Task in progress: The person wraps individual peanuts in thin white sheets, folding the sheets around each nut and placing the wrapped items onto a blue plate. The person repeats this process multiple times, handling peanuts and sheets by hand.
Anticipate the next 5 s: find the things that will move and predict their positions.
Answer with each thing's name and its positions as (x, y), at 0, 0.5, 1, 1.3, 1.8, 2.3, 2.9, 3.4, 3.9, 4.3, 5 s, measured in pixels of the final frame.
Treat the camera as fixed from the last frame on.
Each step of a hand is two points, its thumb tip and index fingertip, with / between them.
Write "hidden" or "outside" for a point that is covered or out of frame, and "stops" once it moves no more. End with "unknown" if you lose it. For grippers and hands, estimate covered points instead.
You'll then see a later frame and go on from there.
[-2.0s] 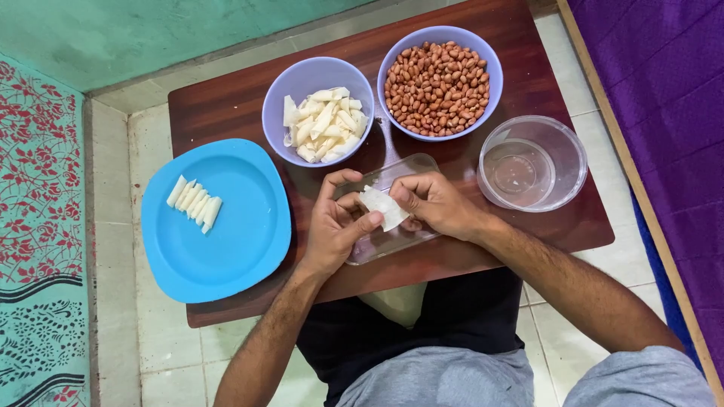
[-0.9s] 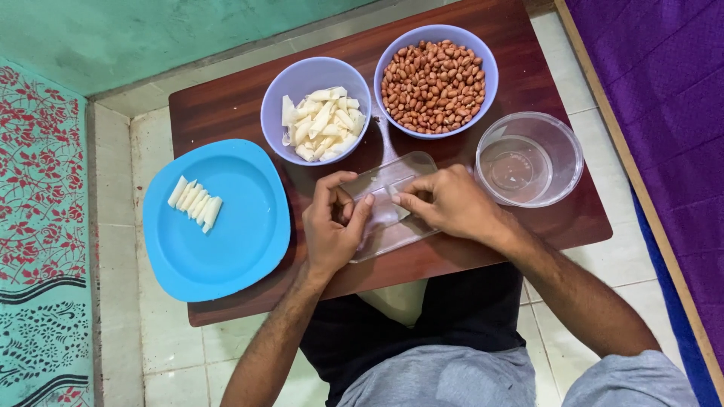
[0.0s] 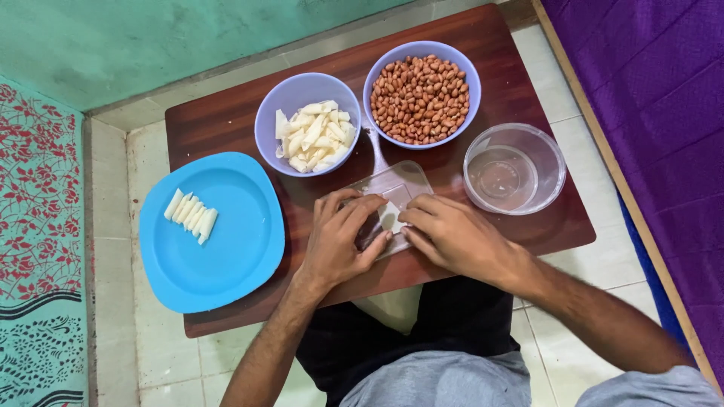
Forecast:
peanut: hidden hidden hidden hidden hidden hidden hidden hidden (411, 121) (397, 184) (387, 212)
left hand: (387, 233)/(387, 203) (402, 159)/(406, 128) (414, 146)/(404, 100) (408, 135)/(403, 112) (398, 121)/(403, 109) (389, 118)/(394, 108) (400, 139)/(404, 122) (407, 137)/(408, 118) (416, 131)/(411, 124) (395, 187)/(395, 186) (384, 212)/(389, 213)
right hand: (406, 231)/(405, 224) (464, 110)/(455, 94) (427, 136)/(414, 112) (429, 122)/(426, 117) (436, 100)/(422, 101) (437, 147)/(444, 141) (446, 112)/(450, 112) (441, 92)/(442, 87) (422, 116)/(413, 118) (403, 182)/(395, 187) (394, 215)/(387, 217)

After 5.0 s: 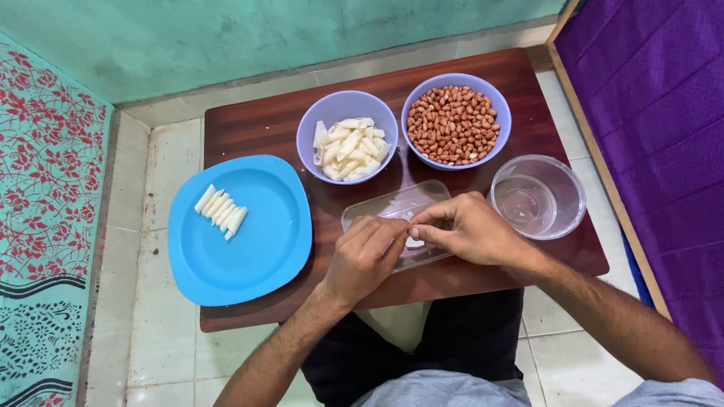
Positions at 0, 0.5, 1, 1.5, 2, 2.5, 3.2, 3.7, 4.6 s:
thin white wrapper sheet: (414, 239) (409, 227) (399, 223) stops
peanut: (408, 227) (414, 238) (403, 242) (403, 242) (403, 242) hidden hidden hidden hidden
left hand: (406, 227)/(412, 228) (404, 246)/(407, 240) (398, 244)/(397, 241) stops
right hand: (414, 232)/(407, 233) (423, 239)/(417, 233) (414, 249)/(411, 241) (412, 243)/(418, 246) (412, 243)/(416, 244) (412, 242)/(412, 238) (408, 241)/(417, 242) (410, 239)/(409, 236) (407, 238)/(414, 240)

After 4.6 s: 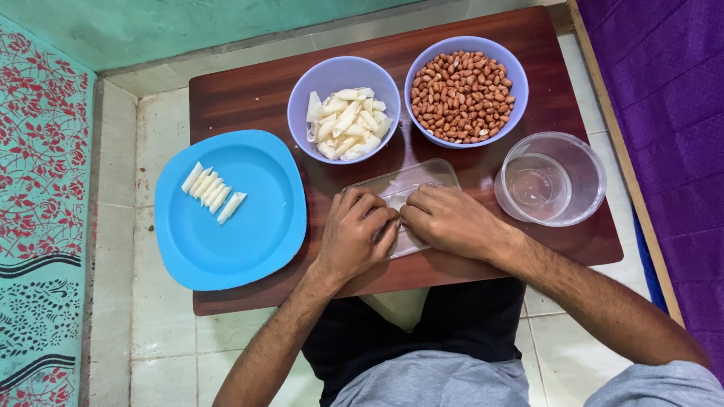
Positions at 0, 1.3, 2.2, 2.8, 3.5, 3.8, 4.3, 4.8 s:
right hand: (407, 216)/(415, 219) (405, 214)/(413, 214) (405, 211)/(414, 213) (406, 210)/(411, 211) (407, 207)/(407, 207) (405, 206)/(406, 204) (404, 207)/(410, 206) (404, 204)/(404, 215)

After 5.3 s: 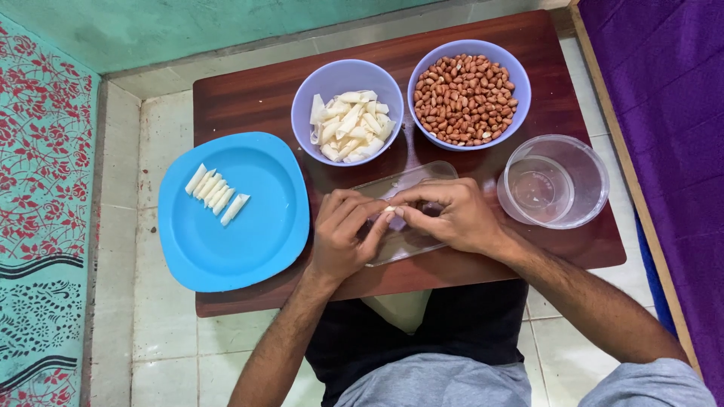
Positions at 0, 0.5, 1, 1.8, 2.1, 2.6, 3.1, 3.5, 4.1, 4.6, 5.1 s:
thin white wrapper sheet: (390, 210) (384, 208) (386, 207) (393, 210) (393, 205) (385, 197) (340, 212) (279, 212) (252, 218) (227, 209) (224, 205)
rolled white wrapper sheet: (235, 209) (235, 209) (235, 209) (235, 209) (235, 209) (235, 209) (235, 209) (235, 209) (195, 222) (169, 243) (173, 242)
left hand: (390, 210)/(390, 207) (383, 211)/(381, 204) (385, 210)/(382, 205) (389, 214)/(388, 211) (386, 210)/(385, 208) (385, 209)/(381, 207) (293, 228)/(292, 225) (235, 215)/(221, 202) (201, 232)/(197, 230) (179, 250)/(174, 248) (183, 250)/(179, 250)
right hand: (398, 209)/(387, 204) (391, 210)/(382, 202) (391, 206)/(385, 202) (395, 211)/(390, 206) (394, 208)/(389, 182) (384, 204)/(377, 196) (345, 216)/(336, 210) (291, 209)/(284, 206) (258, 210)/(259, 211) (233, 201)/(233, 200) (233, 199)/(232, 197)

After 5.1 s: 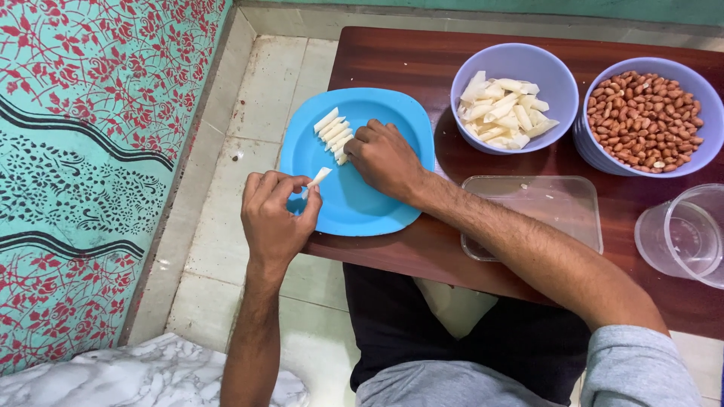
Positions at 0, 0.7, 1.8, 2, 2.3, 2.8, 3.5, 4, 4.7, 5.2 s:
rolled white wrapper sheet: (319, 177) (443, 193) (539, 231) (542, 228) (544, 232) (544, 224) (542, 224) (537, 226) (525, 227) (534, 226)
left hand: (311, 188)/(309, 186) (433, 196)/(433, 192) (517, 231)/(508, 226) (523, 228)/(512, 226) (526, 229)/(521, 224) (524, 235)/(525, 231) (519, 238)/(520, 235) (522, 236)/(527, 228) (513, 243)/(522, 228) (515, 245)/(522, 231)
right hand: (352, 155)/(352, 152) (444, 194)/(435, 185) (523, 238)/(521, 210) (522, 238)/(521, 204) (538, 227)/(527, 205) (541, 213)/(541, 187) (550, 209)/(544, 195) (543, 233)/(545, 232) (532, 236)/(522, 233) (531, 244)/(530, 238)

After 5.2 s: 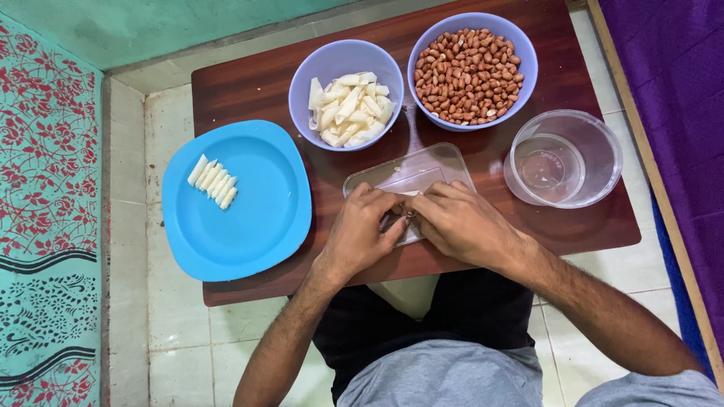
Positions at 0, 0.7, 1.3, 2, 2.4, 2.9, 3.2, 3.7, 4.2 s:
left hand: (405, 223)/(406, 208) (405, 214)/(402, 216) (408, 216)/(402, 213) (403, 214)/(403, 207) (406, 208)/(402, 205) (406, 205)/(404, 205) (406, 205)/(404, 202) (403, 201)/(399, 199) (402, 199)/(398, 200)
right hand: (418, 217)/(413, 212) (419, 211)/(416, 212) (415, 214)/(419, 211) (416, 210)/(419, 208) (417, 211)/(420, 208) (419, 205)/(420, 203) (417, 204)/(418, 201) stops

